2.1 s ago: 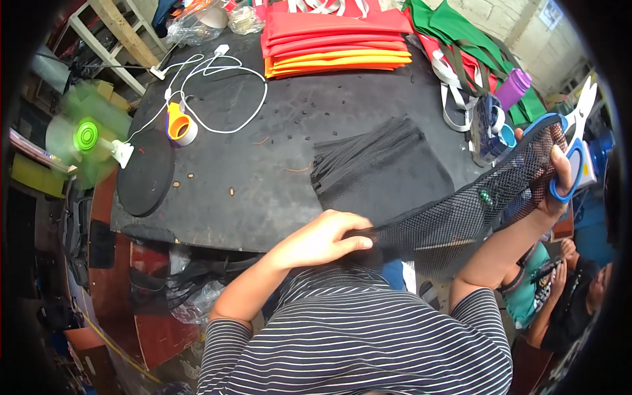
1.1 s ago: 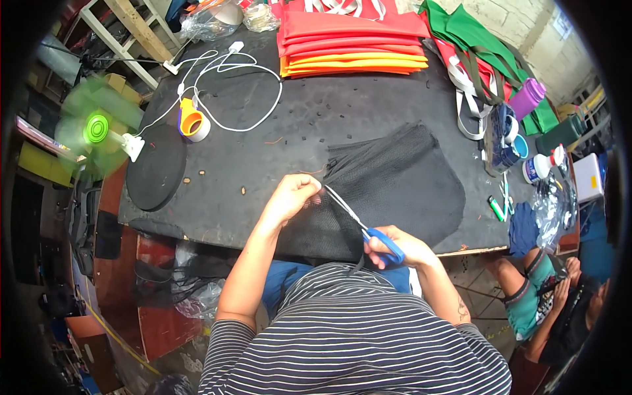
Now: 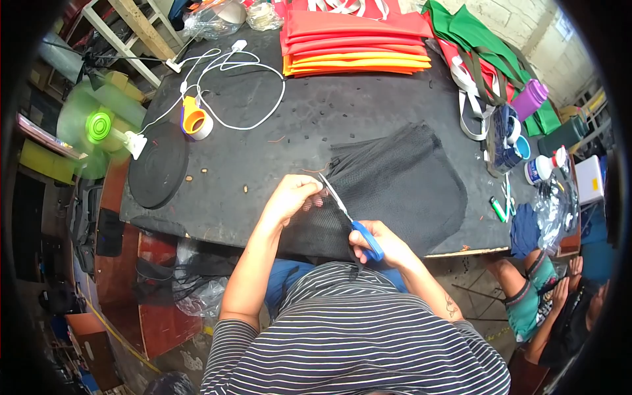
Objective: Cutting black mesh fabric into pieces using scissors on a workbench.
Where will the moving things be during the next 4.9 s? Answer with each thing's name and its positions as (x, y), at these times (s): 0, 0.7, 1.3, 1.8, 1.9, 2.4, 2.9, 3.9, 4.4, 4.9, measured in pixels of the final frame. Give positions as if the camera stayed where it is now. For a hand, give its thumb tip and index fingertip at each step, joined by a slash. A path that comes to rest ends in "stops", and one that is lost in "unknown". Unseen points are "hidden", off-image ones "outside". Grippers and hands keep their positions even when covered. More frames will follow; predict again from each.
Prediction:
blue-handled scissors: (354, 224) (354, 227) (362, 226) (441, 147) (409, 158) (379, 182) (465, 177) (485, 181) stops
long black mesh strip: (311, 225) (307, 227) (306, 229) (317, 229) (314, 232) (224, 282) (208, 272) (379, 195) (382, 209) (390, 218)
black mesh piece: (395, 193) (395, 193) (395, 193) (388, 207) (379, 213) (385, 212) (395, 205) stops
left hand: (318, 185)/(325, 192) (318, 186)/(320, 192) (319, 186)/(320, 193) (352, 180)/(356, 181) (340, 165)/(345, 167) (250, 256)/(233, 260) (261, 279)/(264, 279) (370, 168)/(357, 162) (384, 176)/(390, 166) (400, 184)/(403, 165)
right hand: (347, 233)/(353, 243) (346, 240)/(353, 246) (351, 238)/(361, 243) (401, 166)/(415, 147) (372, 191)/(384, 166) (364, 201)/(373, 198) (463, 183)/(475, 185) (432, 157)/(422, 156) (432, 171)/(449, 154) (454, 166)/(447, 173)

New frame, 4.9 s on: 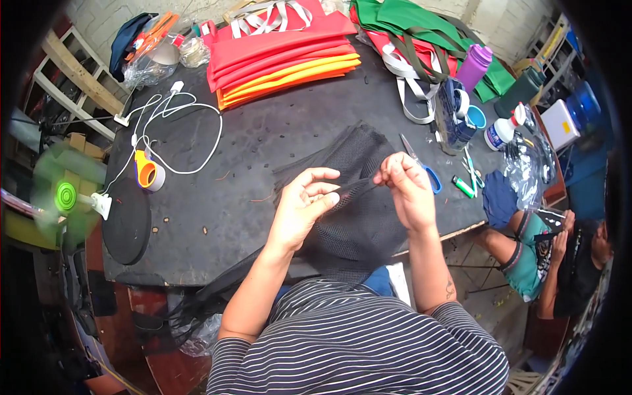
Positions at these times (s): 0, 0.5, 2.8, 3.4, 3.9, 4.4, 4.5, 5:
small green thread snips: (469, 171) hidden (382, 177) (377, 179) (371, 199) (363, 186) (363, 186) (387, 178)
left hand: (337, 197)/(338, 176) (347, 193)/(351, 177) (340, 185)/(346, 174) (344, 187)/(344, 171) (338, 180)/(338, 174) (334, 178)/(332, 176) (337, 180)/(334, 177) (333, 186)/(329, 173)
right hand: (391, 164)/(386, 173) (493, 157)/(487, 164) (369, 180)/(371, 167) (364, 180)/(368, 167) (351, 203)/(358, 185) (357, 190)/(368, 181) (356, 188)/(367, 180) (359, 183)/(369, 165)

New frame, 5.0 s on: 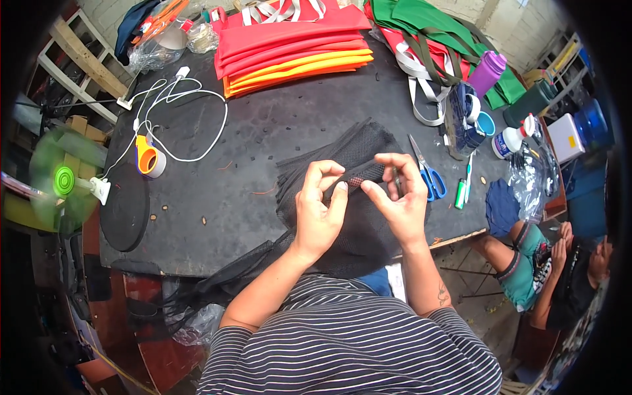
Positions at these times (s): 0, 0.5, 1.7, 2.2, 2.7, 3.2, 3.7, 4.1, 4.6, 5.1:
long black mesh strip: (355, 225) (357, 224) (355, 237) (356, 238) (357, 239) (354, 230) (341, 232) (346, 232) (344, 238) (344, 239)
small green thread snips: (397, 181) (428, 157) (395, 204) (389, 204) (423, 195) (412, 192) (451, 162) (420, 159) (410, 181) (392, 182)
left hand: (341, 185)/(337, 171) (344, 196)/(341, 170) (349, 212)/(361, 201) (353, 210)/(359, 201) (353, 207)/(363, 204) (364, 199)/(360, 198) (358, 190)/(360, 183) (355, 195)/(356, 195) (363, 205)/(358, 199) (357, 202)/(354, 200)
right hand: (368, 183)/(379, 165) (415, 161)/(412, 169) (384, 210)/(394, 193) (377, 210)/(389, 198) (393, 199)/(409, 175) (388, 202)/(394, 175) (440, 164)/(447, 144) (398, 169)/(400, 156) (382, 201)/(386, 164) (371, 206)/(377, 174)

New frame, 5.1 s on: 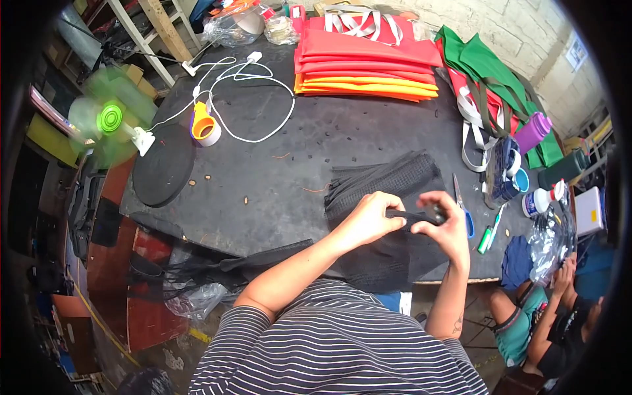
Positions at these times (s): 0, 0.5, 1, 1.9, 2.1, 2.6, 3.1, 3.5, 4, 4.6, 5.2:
long black mesh strip: (380, 252) (381, 239) (379, 232) (375, 244) (379, 243) (378, 246) (385, 243) stops
small green thread snips: (436, 211) (494, 223) (481, 216) (478, 227) stops
green lighter: (485, 240) hidden hidden (481, 221) (455, 220) (431, 222) (431, 217) (420, 209) (420, 212) (419, 210) (440, 201)
left hand: (401, 221)/(398, 219) (390, 210)/(391, 201) (388, 198)/(388, 189) (395, 200)/(393, 190) (394, 202)/(395, 193) (393, 203)/(394, 196) (395, 204)/(395, 194) (390, 203)/(391, 193) (389, 202)/(390, 190) (391, 202)/(392, 193) (395, 206)/(398, 200)
right hand: (412, 228)/(425, 200) (485, 214)/(497, 212) (479, 220)/(487, 215) (491, 209)/(489, 202) (466, 197)/(460, 193) (440, 202)/(425, 203) (418, 210)/(423, 210) (407, 200)/(418, 200) (403, 202)/(416, 202) (403, 202)/(417, 199) (417, 200)/(425, 184)

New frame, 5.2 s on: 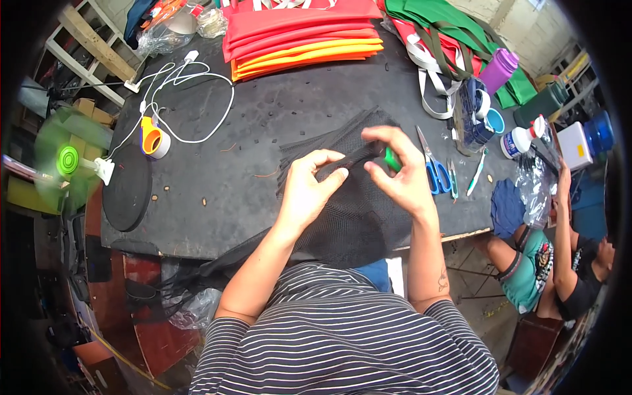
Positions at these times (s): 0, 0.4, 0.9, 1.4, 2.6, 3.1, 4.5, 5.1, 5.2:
green lighter: (391, 159) (388, 168) (382, 173) (378, 174) (376, 161) (374, 162) (355, 165) (455, 143) (463, 155)
left hand: (347, 174)/(349, 167) (331, 172)/(333, 171) (340, 176)/(339, 178) (340, 180)/(340, 180) (336, 158)/(339, 163) (336, 159)/(337, 159) (338, 162)/(344, 156) (329, 164)/(337, 160) (331, 162)/(338, 155)
right hand: (370, 163)/(373, 143) (372, 174)/(384, 161) (370, 177)/(380, 164) (369, 178)/(379, 165) (362, 157)/(373, 149) (363, 158)/(375, 152) (355, 163)/(358, 154) (438, 139)/(437, 142) (452, 153)/(463, 150)

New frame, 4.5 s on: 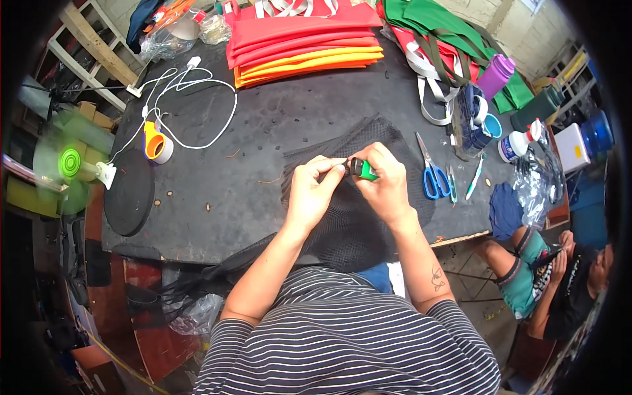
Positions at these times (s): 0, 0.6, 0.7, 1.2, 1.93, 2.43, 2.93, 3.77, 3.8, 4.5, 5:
long black mesh strip: (344, 217) (344, 215) (344, 212) (348, 208) (346, 211) (347, 214) (345, 215) (345, 220) (345, 221) (361, 203) (364, 203)
small green thread snips: (451, 184) (451, 176) (451, 176) (451, 172) (420, 166) (370, 167) (357, 170) (356, 171) (356, 171) (430, 149) (435, 144)
green lighter: (363, 170) (453, 148) (461, 159) (462, 172) stops
left hand: (342, 168)/(347, 161) (333, 169)/(341, 165) (335, 168)/(341, 161) (341, 167)/(341, 154) (334, 158)/(333, 159) (336, 167)/(338, 157) (332, 161)/(333, 160) (335, 165)/(335, 163) (335, 165)/(334, 163) (335, 188)/(340, 177) (340, 194)/(343, 168)
right hand: (358, 168)/(361, 160) (437, 144)/(436, 147) (451, 158)/(461, 154) (454, 178)/(455, 176) (423, 156)/(422, 148) (358, 171)/(370, 156) (360, 176)/(367, 167) (357, 175)/(363, 167) (357, 175)/(363, 167) (414, 145)/(414, 143) (416, 141)/(422, 137)

